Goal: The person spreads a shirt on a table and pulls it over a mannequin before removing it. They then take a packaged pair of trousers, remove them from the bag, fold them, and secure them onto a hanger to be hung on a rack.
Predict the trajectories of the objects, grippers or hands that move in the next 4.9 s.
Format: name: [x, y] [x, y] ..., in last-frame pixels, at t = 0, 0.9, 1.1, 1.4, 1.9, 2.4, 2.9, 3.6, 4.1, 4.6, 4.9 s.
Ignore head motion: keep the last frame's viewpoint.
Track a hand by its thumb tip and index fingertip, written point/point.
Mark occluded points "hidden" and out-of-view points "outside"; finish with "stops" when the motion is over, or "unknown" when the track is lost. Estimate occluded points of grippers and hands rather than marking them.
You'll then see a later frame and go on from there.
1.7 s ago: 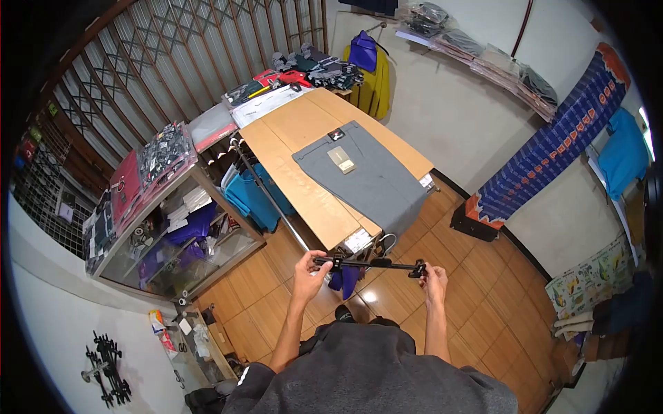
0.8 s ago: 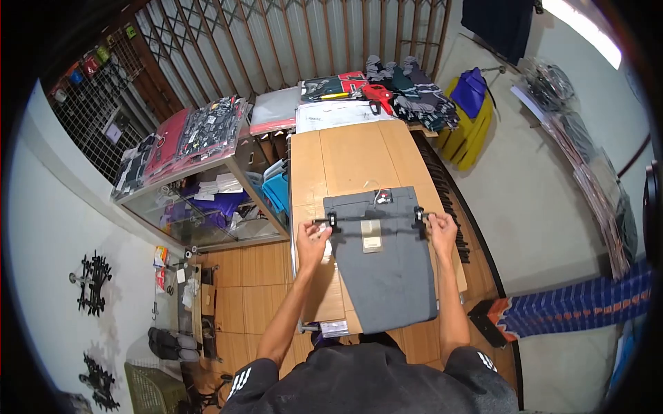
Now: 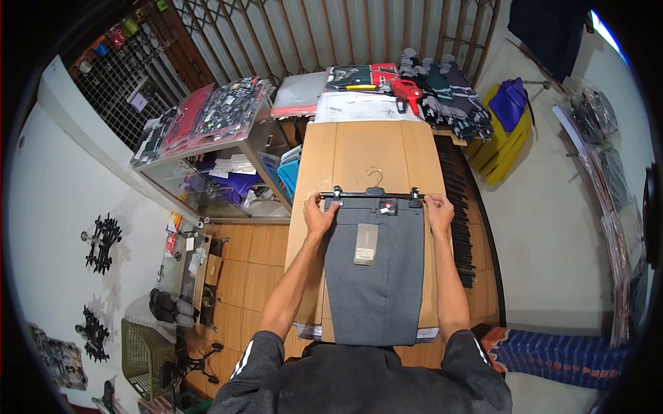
black clip hanger: [375, 194] [373, 194] [373, 193] [372, 191] [373, 188] [372, 191] [371, 194] [369, 196] [362, 196] stops
left hand: [337, 204]/[320, 196] [334, 205]/[317, 196] [335, 208]/[317, 198] [336, 210]/[325, 207] [332, 200]/[330, 198] [325, 201]/[322, 199] [322, 202]/[315, 199] [324, 205]/[315, 199] [402, 188]/[394, 179] [412, 179]/[396, 189] [415, 167]/[401, 181]
right hand: [428, 197]/[432, 199] [335, 196]/[335, 186] [334, 197]/[332, 185] [331, 183]/[334, 181] [334, 173]/[338, 176] [332, 180]/[336, 182] [330, 187]/[333, 187] [404, 199]/[418, 188] [411, 211]/[422, 206] [408, 212]/[417, 205] [409, 210]/[414, 205]

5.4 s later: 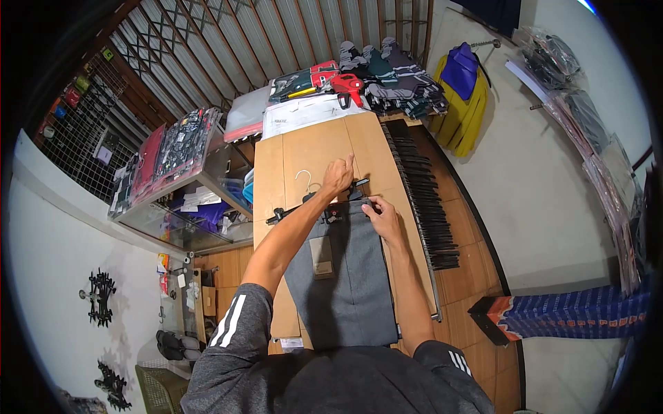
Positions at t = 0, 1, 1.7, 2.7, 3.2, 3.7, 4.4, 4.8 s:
black clip hanger: [313, 200] [319, 204] [324, 201] [379, 313] [477, 413] outside outside outside
gray folded trousers: [341, 275] [344, 274] [345, 275] [364, 358] outside outside outside outside
left hand: [353, 155]/[346, 174] [367, 165]/[357, 182] [278, 227]/[270, 224] [282, 377]/[286, 375] outside outside unknown
right hand: [363, 207]/[367, 203] [370, 203]/[371, 203] [373, 202]/[376, 201] [433, 399]/[440, 384] outside unknown

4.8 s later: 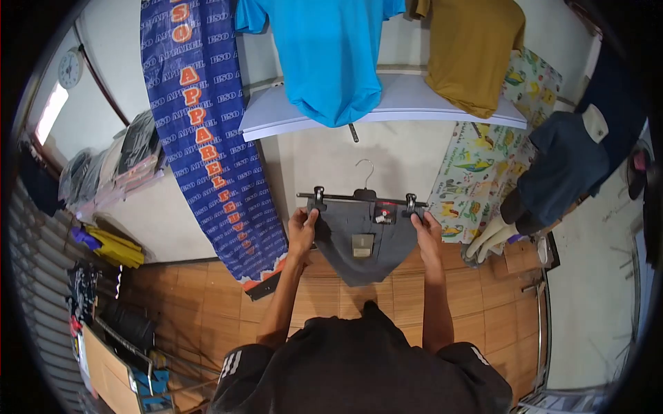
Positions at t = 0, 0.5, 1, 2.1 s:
black clip hanger: [364, 197] [353, 156] [347, 146] [344, 149]
gray folded trousers: [364, 241] [362, 197] [357, 189] [343, 179]
left hand: [316, 210]/[313, 215] [322, 168]/[320, 172] [319, 156]/[316, 160] [319, 304]/[324, 311]
right hand: [414, 215]/[414, 215] [402, 162]/[402, 163] [394, 149]/[394, 151] [412, 251]/[413, 252]

